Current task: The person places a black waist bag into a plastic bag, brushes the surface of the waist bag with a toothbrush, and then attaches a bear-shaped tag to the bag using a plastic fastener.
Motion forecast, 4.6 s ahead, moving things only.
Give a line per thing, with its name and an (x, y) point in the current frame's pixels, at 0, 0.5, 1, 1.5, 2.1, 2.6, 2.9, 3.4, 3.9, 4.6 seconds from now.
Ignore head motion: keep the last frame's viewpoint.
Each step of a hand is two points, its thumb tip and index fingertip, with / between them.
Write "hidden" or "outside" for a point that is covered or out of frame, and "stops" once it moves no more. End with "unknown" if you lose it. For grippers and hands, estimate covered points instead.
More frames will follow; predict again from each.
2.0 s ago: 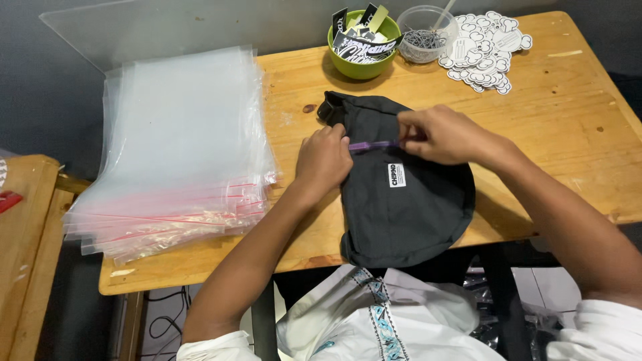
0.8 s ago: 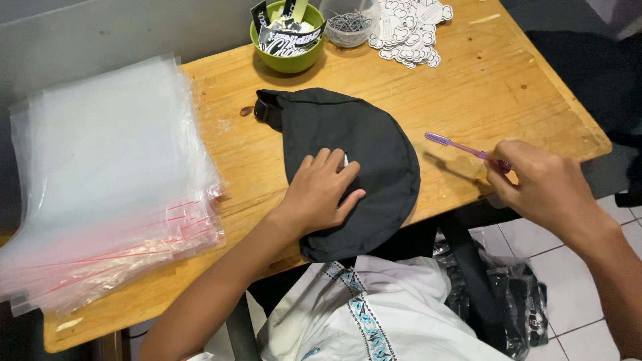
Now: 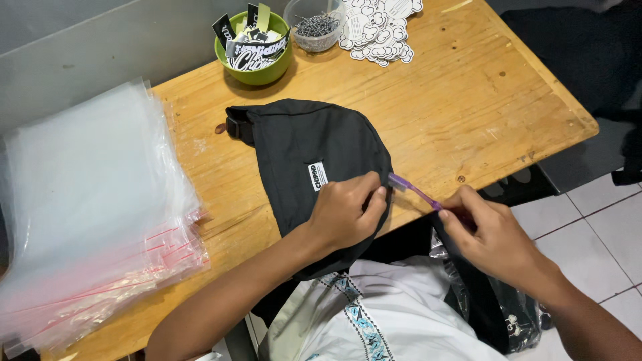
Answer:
purple toothbrush: (431, 202) (419, 250) (442, 171) (360, 122) (412, 161) (351, 113) (425, 170) (388, 100) (405, 190) (338, 108)
left hand: (378, 188)/(366, 200) (374, 182)/(362, 193) (345, 138)/(361, 124) (348, 136)/(359, 135) (342, 139)/(351, 145) (342, 139)/(349, 144) (342, 138)/(348, 140) (354, 145)/(363, 135) (330, 190)/(328, 146) (324, 201)/(317, 168)
right hand: (444, 216)/(447, 216) (430, 256)/(432, 251) (455, 185)/(456, 181) (369, 128)/(371, 123) (426, 172)/(431, 167) (363, 122)/(362, 115) (438, 177)/(448, 176) (396, 113)/(404, 111) (426, 199)/(426, 195) (357, 118)/(353, 104)

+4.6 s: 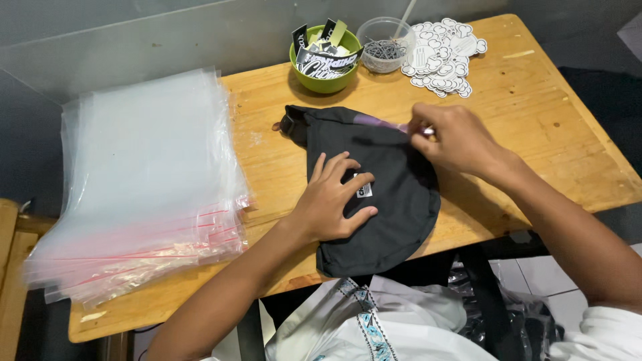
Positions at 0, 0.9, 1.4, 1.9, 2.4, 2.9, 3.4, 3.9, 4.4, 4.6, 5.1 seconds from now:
black waist bag: (368, 189) (371, 196) (412, 139) (356, 185) (363, 192) (365, 191) (366, 191) (363, 190) (367, 191) stops
purple toothbrush: (399, 127) (420, 218) (526, 69) (393, 115) (396, 120) (407, 99) (400, 103) (388, 126) (389, 94) (406, 120) (459, 208)
left hand: (374, 212)/(372, 180) (377, 218)/(374, 184) (285, 196)/(345, 166) (322, 175)/(317, 170) (326, 186)/(320, 185) (324, 187)/(318, 192) (323, 186)/(318, 193) (358, 196)/(363, 159) (358, 201)/(368, 166) stops
right hand: (416, 140)/(414, 127) (436, 219)/(421, 205) (484, 95)/(480, 108) (393, 140)/(414, 140) (395, 139)/(408, 131) (411, 121)/(413, 125) (403, 117)/(408, 129) (406, 129)/(405, 120) (406, 105)/(404, 98) (420, 133)/(418, 123) (472, 223)/(475, 221)

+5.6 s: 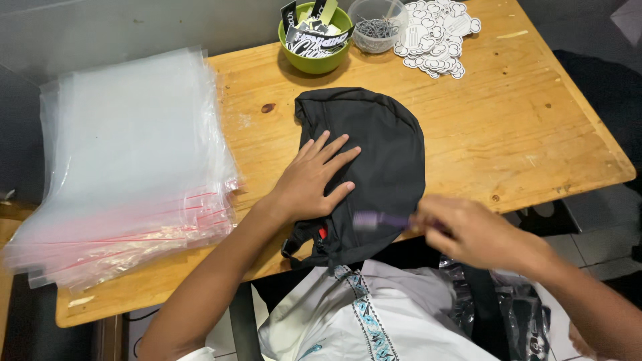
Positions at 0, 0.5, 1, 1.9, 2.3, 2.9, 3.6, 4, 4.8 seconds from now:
purple toothbrush: (406, 222) (418, 143) (409, 259) (373, 173) (370, 176) (360, 184) (371, 166) (351, 105) (348, 122)
left hand: (352, 186)/(358, 150) (353, 187)/(351, 144) (341, 174)/(352, 146) (310, 181)/(299, 179) (323, 198)/(309, 198) (315, 214)/(300, 215) (313, 159)/(301, 171) (310, 148)/(305, 156) (291, 137)/(288, 151)
right hand: (430, 222)/(424, 221) (443, 148)/(439, 145) (428, 254)/(427, 255) (360, 200)/(380, 177) (358, 204)/(379, 177) (364, 204)/(372, 181) (383, 174)/(382, 168) (358, 118)/(359, 107) (356, 131)/(363, 134)

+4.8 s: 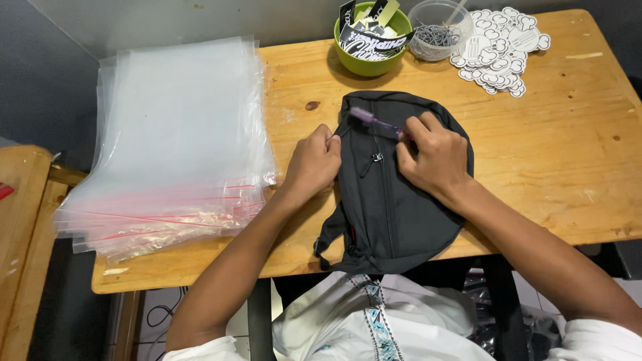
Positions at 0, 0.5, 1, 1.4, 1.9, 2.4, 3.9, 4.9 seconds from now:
black waist bag: (399, 183) (399, 185) (400, 182) (398, 186) (401, 184) (396, 186) (394, 187) (412, 141)
purple toothbrush: (396, 130) (392, 110) (386, 123) (394, 119) (437, 102) (489, 197) (405, 197) (468, 71)
left hand: (335, 139)/(330, 153) (347, 122)/(340, 135) (332, 116)/(331, 129) (333, 117)/(328, 124) (389, 174)/(384, 145) (386, 175)/(396, 148) (358, 130)/(376, 124) (359, 171)/(366, 157)
right hand: (403, 141)/(410, 145) (399, 117)/(409, 117) (392, 123)/(404, 129) (396, 121)/(409, 127) (436, 112)/(448, 112) (488, 208)/(511, 219) (401, 209)/(425, 202) (452, 101)/(452, 110)

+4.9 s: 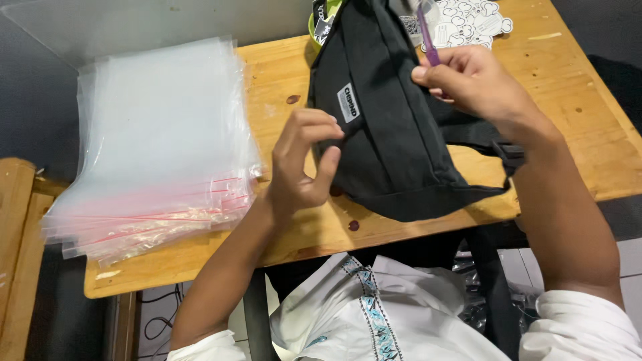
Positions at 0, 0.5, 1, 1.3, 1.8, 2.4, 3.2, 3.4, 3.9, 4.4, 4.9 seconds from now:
black waist bag: (386, 120) (366, 146) (370, 141) (367, 142) (362, 145) (363, 147) (362, 152) stops
purple toothbrush: (429, 48) (453, 122) (549, 105) (555, 112) stops
left hand: (336, 149)/(341, 134) (403, 196)/(418, 183) (440, 195)/(433, 193) (424, 205)/(436, 198) (425, 200)/(417, 206) (431, 198)/(431, 205) (430, 203)/(432, 171) (429, 204)/(425, 159) (425, 209)/(418, 155) (423, 212)/(426, 159) (423, 213)/(429, 166)
right hand: (420, 80)/(421, 88) (464, 126)/(457, 132) (534, 124)/(554, 105) (471, 176)/(473, 166) (434, 198)/(437, 195) (443, 195)/(439, 190) (428, 179)/(428, 161) (426, 173)/(427, 161) (425, 174)/(426, 169) (439, 189)/(435, 185) (439, 176)/(433, 177)

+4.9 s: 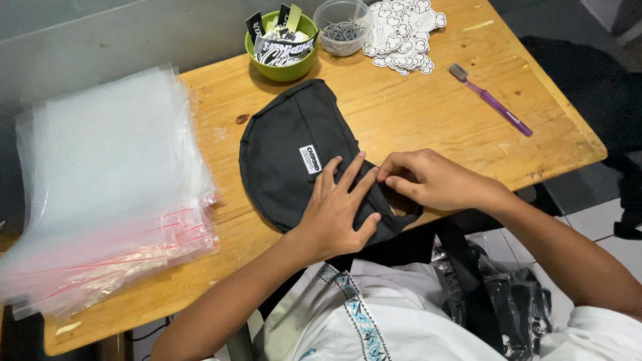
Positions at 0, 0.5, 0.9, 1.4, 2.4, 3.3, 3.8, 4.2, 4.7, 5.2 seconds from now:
thin gray plastic fastener: hidden hidden hidden hidden outside hidden hidden (354, 165) (323, 140) (328, 139)
bear-shaped tag: hidden hidden hidden hidden hidden hidden (373, 51) (301, 137) (299, 146) (305, 148)
left hand: (377, 218)/(377, 171) (375, 217)/(373, 167) (325, 138)/(322, 119) (310, 64)/(308, 58) (340, 42)/(338, 42) (376, 49)/(385, 35) (333, 97)/(354, 107) (300, 144)/(298, 136) (299, 156)/(298, 143) (303, 158)/(303, 144)
right hand: (389, 179)/(384, 181) (387, 161)/(390, 164) (361, 88)/(369, 87) (342, 24)/(335, 24) outside (390, 38)/(404, 14) (385, 34)/(387, 33) (341, 122)/(332, 115) (330, 142)/(320, 138) (329, 143)/(324, 142)

